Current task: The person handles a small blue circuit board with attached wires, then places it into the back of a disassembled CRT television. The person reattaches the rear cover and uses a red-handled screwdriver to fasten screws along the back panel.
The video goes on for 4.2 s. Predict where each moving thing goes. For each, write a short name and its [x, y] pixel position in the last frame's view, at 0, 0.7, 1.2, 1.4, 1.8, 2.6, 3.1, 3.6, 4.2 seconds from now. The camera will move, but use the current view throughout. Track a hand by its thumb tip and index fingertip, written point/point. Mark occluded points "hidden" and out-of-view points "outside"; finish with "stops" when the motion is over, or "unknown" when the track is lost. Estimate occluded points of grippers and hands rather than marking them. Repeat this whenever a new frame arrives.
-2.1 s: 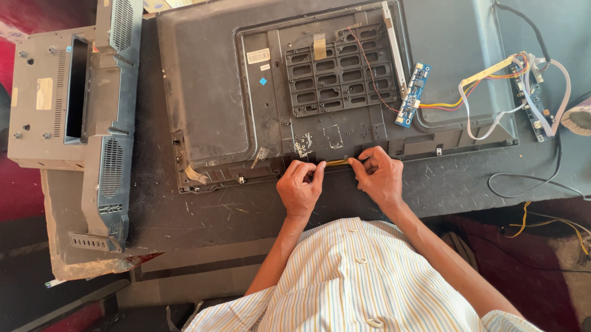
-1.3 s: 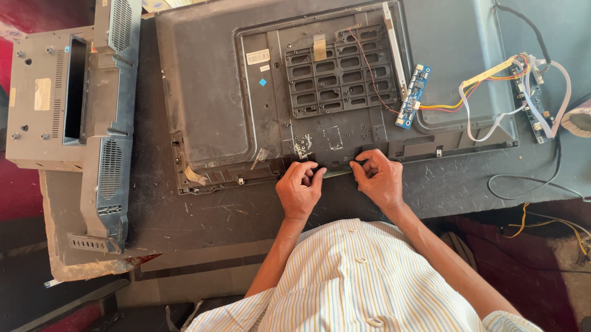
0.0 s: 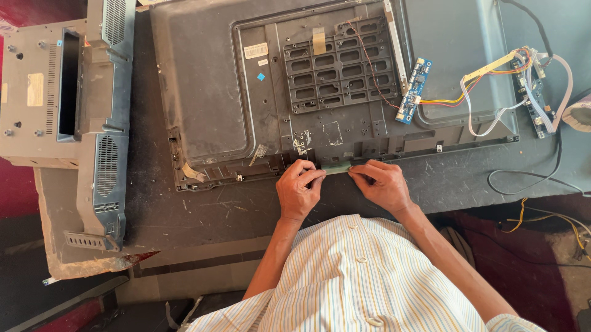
small blue circuit board with wires: [414, 90] [414, 90] [412, 79] [414, 76] [413, 76] [416, 76] [425, 73] [432, 72] [404, 82]
thin red and black wire: [369, 63] [369, 63] [361, 49] [362, 48] [359, 51] [362, 57] [358, 56] [326, 78] [326, 78]
left hand: [325, 174]/[324, 172] [323, 165]/[318, 156] [390, 104]/[396, 93] [393, 102]/[395, 96] [398, 101]/[391, 101] [394, 102]/[388, 105] [380, 96]/[381, 101] [312, 123]/[291, 96] [140, 176]/[103, 171]
right hand: [352, 174]/[352, 169] [357, 165]/[359, 145] [397, 115]/[409, 92] [397, 113]/[408, 93] [406, 105]/[423, 86] [406, 106]/[424, 96] [413, 105]/[432, 97] [412, 115]/[429, 95] [399, 115]/[406, 93]

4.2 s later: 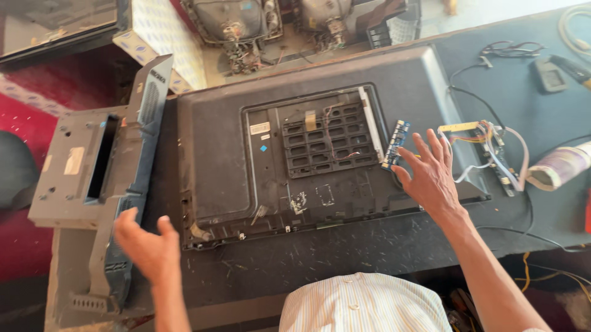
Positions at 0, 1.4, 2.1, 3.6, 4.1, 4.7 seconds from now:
small blue circuit board with wires: [396, 144] [461, 107] stops
grey plastic TV rear cover: [102, 168] [74, 136] [326, 142] [326, 156] [331, 155] [329, 161]
left hand: [165, 220]/[135, 214] [113, 235]/[85, 234] [264, 228]/[250, 194] [258, 230]/[246, 197] [260, 233]/[248, 201] [257, 234]/[245, 203]
right hand: [398, 169]/[402, 150] [421, 155]/[426, 135] [470, 167]/[491, 150] [437, 203]/[435, 165] [448, 196]/[444, 164] [453, 200]/[445, 170]

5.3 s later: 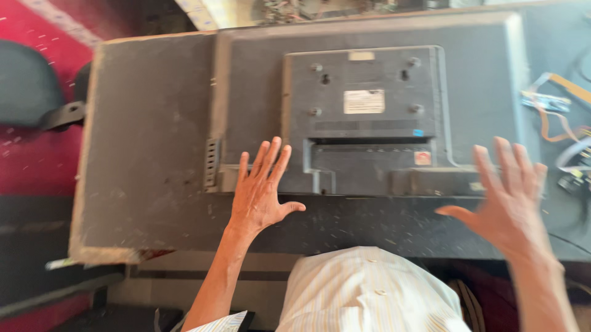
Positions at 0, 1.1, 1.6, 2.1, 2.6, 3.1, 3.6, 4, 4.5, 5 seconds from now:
red-handled screwdriver: hidden hidden hidden [295, 190] [240, 177] [241, 174] [130, 195] [122, 197] [115, 198] [94, 195]
left hand: [301, 211]/[283, 149] [290, 201]/[279, 151] [202, 198]/[195, 186] [199, 181]/[195, 174] [194, 180]/[192, 178] [216, 180]/[217, 177] [223, 201]/[220, 193] [234, 203]/[231, 195] [236, 204]/[234, 197] [241, 205]/[239, 200]

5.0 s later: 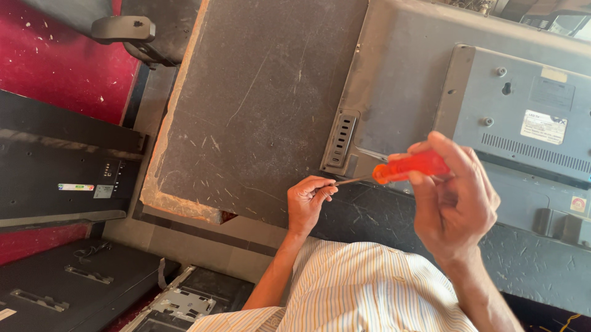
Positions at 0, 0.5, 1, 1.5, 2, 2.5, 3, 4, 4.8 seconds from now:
red-handled screwdriver: [392, 172] [371, 170] [357, 161] [350, 158] [347, 158] [350, 152] stops
left hand: [335, 188]/[333, 181] [337, 184]/[331, 179] [330, 179]/[328, 167] [328, 179]/[324, 163] [328, 178]/[325, 162] [329, 173]/[324, 162] stops
right hand: [416, 166]/[434, 134] [383, 168]/[400, 132] [365, 160]/[377, 133] [357, 156]/[364, 130] [348, 158]/[357, 132] [348, 161]/[353, 119] [340, 159]/[345, 118] [338, 156]/[349, 111] [335, 157]/[347, 111]

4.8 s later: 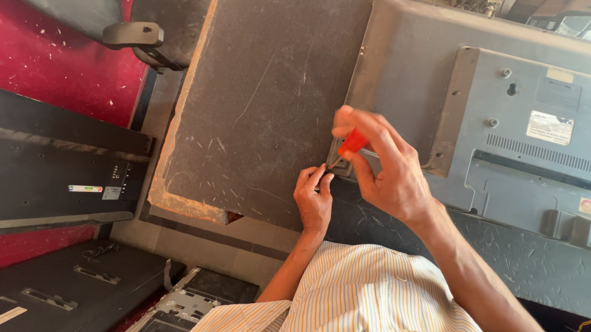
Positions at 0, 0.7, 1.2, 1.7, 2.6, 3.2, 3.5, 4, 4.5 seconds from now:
red-handled screwdriver: [349, 148] [349, 151] [342, 164] [459, 200] outside outside outside outside outside
left hand: [331, 173]/[325, 163] [290, 158]/[282, 143] [279, 143]/[276, 140] [275, 143]/[274, 141] [449, 203]/[445, 198] [538, 222]/[532, 213] [556, 221]/[550, 216] outside outside
right hand: [338, 155]/[348, 109] [339, 164]/[349, 117] [329, 172]/[339, 132] [343, 168]/[336, 134] outside outside outside outside outside

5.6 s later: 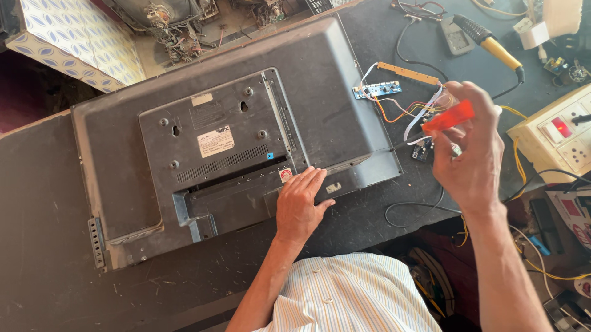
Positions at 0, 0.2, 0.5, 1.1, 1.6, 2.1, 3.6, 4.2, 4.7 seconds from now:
red-handled screwdriver: [436, 125] [431, 124] [434, 118] [436, 114] [432, 110] [436, 114] [431, 110] [434, 116] [316, 132]
left hand: [332, 203]/[324, 171] [332, 202]/[324, 169] [332, 201]/[324, 168] [333, 199]/[324, 165] [333, 198]/[324, 164] [333, 198]/[324, 164] [332, 196]/[323, 163] [333, 197]/[323, 164] [319, 202]/[307, 172]
right hand: [426, 129]/[466, 90] [420, 127]/[453, 82] [423, 122]/[457, 75] [418, 111]/[453, 67] [416, 116]/[448, 71] [416, 115]/[454, 68] [411, 111]/[450, 68] [411, 117]/[444, 98] [332, 166]/[331, 151]

